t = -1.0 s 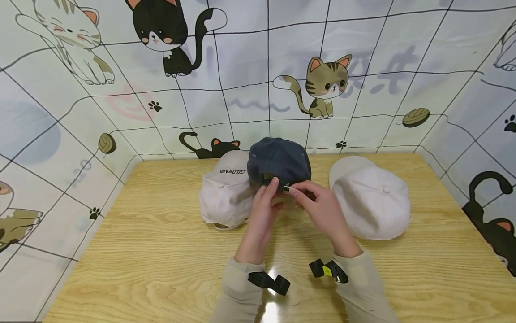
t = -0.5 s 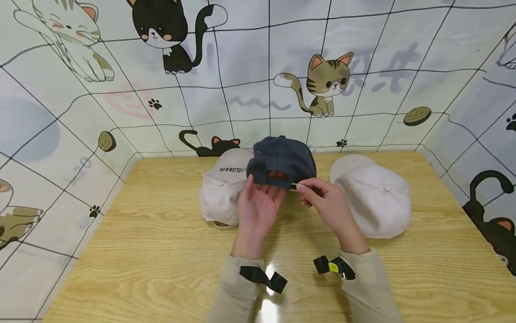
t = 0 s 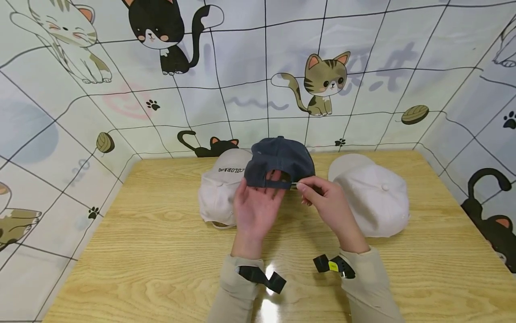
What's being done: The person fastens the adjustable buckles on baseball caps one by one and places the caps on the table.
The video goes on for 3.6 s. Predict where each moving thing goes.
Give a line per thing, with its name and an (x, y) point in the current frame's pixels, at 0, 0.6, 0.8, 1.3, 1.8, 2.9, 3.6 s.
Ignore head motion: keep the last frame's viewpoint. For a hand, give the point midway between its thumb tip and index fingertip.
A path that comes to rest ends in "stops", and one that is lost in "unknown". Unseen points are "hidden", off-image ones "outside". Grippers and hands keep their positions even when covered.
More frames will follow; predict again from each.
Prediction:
navy blue baseball cap: (280, 161) (279, 164) (279, 165) (280, 167) (281, 170) (291, 173) (292, 190)
left hand: (259, 170) (295, 192) (296, 192) (298, 195) (297, 199) (272, 182) (267, 186)
right hand: (301, 187) (300, 189) (300, 190) (304, 194) (303, 197) (331, 174) (323, 182)

